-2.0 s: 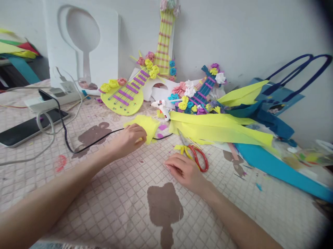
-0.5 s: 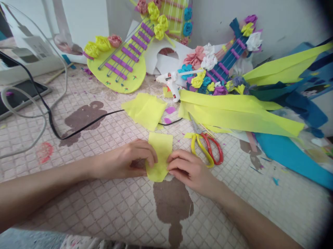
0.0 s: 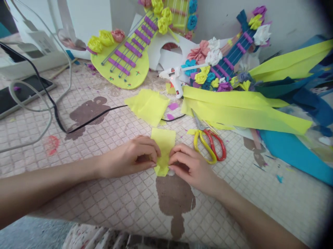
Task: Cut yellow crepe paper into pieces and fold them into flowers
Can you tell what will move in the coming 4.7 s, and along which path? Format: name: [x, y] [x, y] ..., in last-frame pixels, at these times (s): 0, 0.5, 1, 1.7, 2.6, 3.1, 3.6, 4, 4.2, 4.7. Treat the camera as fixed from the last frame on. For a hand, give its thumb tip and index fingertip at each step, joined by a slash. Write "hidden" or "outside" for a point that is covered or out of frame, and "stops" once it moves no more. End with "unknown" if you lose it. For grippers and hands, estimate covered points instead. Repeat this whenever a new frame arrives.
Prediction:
left hand: [156, 163]/[156, 166] [158, 161]/[155, 163] [157, 159]/[154, 162] [157, 159]/[154, 162] [154, 166]/[152, 167] [156, 162]/[153, 163] [155, 161]/[153, 162] [155, 161]/[156, 160] [156, 161]/[157, 159] [158, 163]/[157, 163]

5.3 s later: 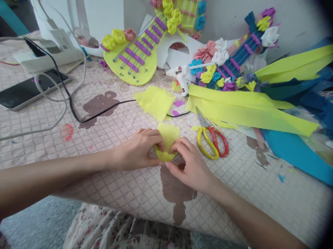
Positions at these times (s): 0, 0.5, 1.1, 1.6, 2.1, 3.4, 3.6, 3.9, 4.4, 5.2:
left hand: [164, 164]/[162, 153] [158, 159]/[157, 160] [160, 154]/[159, 156] [160, 154]/[159, 155] [162, 154]/[160, 155] [162, 154]/[162, 154] [162, 158]/[162, 154] [163, 168]/[162, 154] [162, 156]/[162, 154] [168, 162]/[162, 153]
right hand: [168, 163]/[170, 155] [174, 165]/[173, 165] [172, 159]/[173, 160] [173, 158]/[173, 159] [173, 157]/[173, 159] [172, 158]/[171, 158] [172, 158]/[171, 158] [172, 160]/[171, 157] [173, 157]/[172, 157] [172, 156]/[172, 157]

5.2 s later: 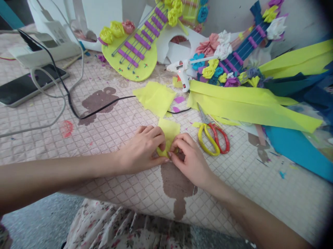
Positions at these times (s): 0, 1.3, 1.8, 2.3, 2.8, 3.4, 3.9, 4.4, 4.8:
left hand: [168, 158]/[162, 150] [163, 149]/[164, 150] [163, 155]/[163, 151] [162, 148]/[162, 151] [158, 143]/[163, 149] [168, 160]/[165, 146] [160, 147]/[163, 142] [161, 129]/[162, 125] [164, 130]/[163, 124]
right hand: [172, 153]/[172, 154] [173, 153]/[170, 154] [168, 159]/[169, 154] [170, 155]/[169, 153] [172, 154]/[171, 153] [182, 148]/[180, 145] [162, 155]/[170, 142] [178, 143]/[178, 138] [181, 142]/[181, 134]

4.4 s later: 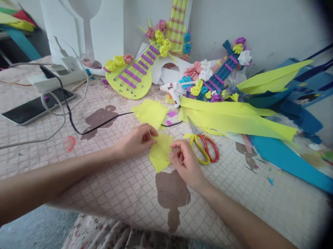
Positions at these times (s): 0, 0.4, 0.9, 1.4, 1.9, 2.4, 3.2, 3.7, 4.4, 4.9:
small yellow crepe paper piece: [161, 151] [161, 154] [165, 156] [169, 149] [169, 152] [164, 149] [166, 153] stops
left hand: [155, 141]/[156, 137] [158, 142]/[157, 136] [167, 144]/[168, 137] [160, 154]/[157, 153] [159, 144]/[162, 137] [157, 134]/[157, 127] [158, 162]/[158, 165] [156, 159]/[158, 162] [159, 161]/[156, 163] [161, 161]/[161, 162]
right hand: [170, 153]/[171, 149] [173, 152]/[173, 145] [174, 148]/[176, 146] [183, 145]/[183, 138] [177, 148]/[179, 139] [179, 159]/[169, 148] [176, 160]/[171, 162] [173, 168]/[170, 171] [170, 163]/[171, 165] [171, 164]/[172, 166]

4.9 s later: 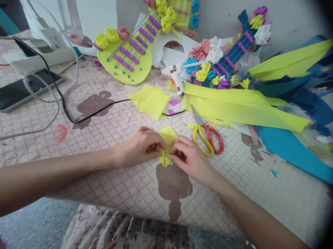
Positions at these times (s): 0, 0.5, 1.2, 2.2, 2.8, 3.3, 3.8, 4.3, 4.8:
left hand: [162, 153]/[162, 153] [161, 152]/[162, 155] [161, 151]/[162, 152] [160, 151]/[163, 153] [161, 157]/[161, 155] [164, 170]/[162, 154] [161, 153]/[163, 152] [160, 150]/[160, 154] [160, 150]/[161, 153]
right hand: [172, 156]/[173, 158] [172, 156]/[174, 158] [172, 155]/[172, 158] [172, 155]/[169, 156] [171, 156]/[169, 156] [165, 163]/[168, 155] [171, 156]/[171, 154] stops

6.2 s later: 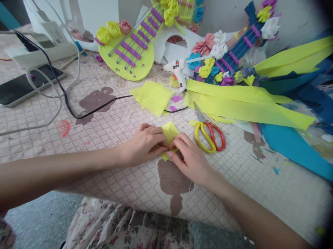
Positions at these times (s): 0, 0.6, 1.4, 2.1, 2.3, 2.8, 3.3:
left hand: [165, 148]/[163, 149] [163, 158]/[164, 149] [166, 153]/[164, 153] [170, 163]/[164, 153] [168, 143]/[164, 138] [164, 129]/[161, 129] [166, 130]/[164, 129]
right hand: [168, 152]/[171, 152] [163, 157]/[169, 151] [169, 155]/[172, 150] [181, 143]/[180, 142] [182, 140]/[182, 139] [181, 137]/[182, 132] [181, 135]/[182, 128]

